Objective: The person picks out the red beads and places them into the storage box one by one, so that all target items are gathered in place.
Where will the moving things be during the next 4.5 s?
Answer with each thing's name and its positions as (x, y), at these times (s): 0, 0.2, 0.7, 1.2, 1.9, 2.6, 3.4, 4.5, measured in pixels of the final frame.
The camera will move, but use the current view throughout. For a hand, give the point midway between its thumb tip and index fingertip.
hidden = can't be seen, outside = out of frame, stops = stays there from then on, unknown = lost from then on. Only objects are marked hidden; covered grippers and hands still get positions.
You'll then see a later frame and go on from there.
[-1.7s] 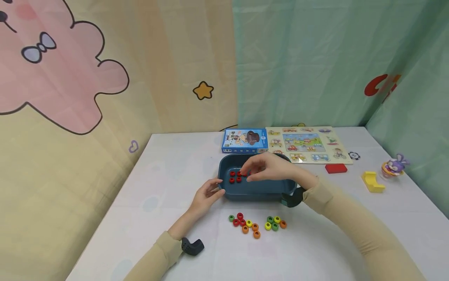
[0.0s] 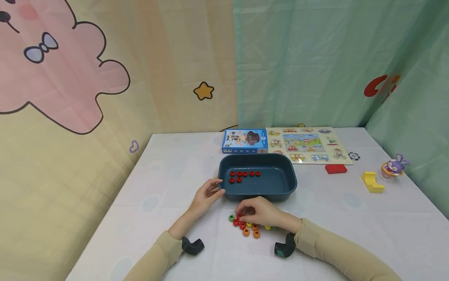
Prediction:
red bead: (239, 216) (240, 215) (244, 193) (243, 163) (244, 178) stops
red bead: (243, 226) (243, 226) (243, 226) (243, 226) (243, 226) (243, 226) (243, 226) (245, 215)
right hand: (236, 219) (237, 218) (243, 195) (241, 165) (241, 179) (238, 167) (239, 224) (242, 217)

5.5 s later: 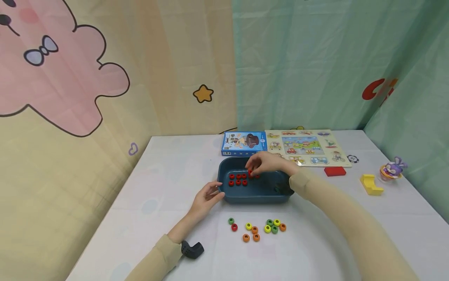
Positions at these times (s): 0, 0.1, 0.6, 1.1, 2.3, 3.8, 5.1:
red bead: (250, 171) (250, 173) (252, 180) stops
red bead: (234, 228) (234, 228) (234, 228) (234, 228) (234, 228) (241, 210) (259, 178)
right hand: (248, 172) (248, 173) (249, 180) (248, 178) (233, 229) (240, 212) (256, 177)

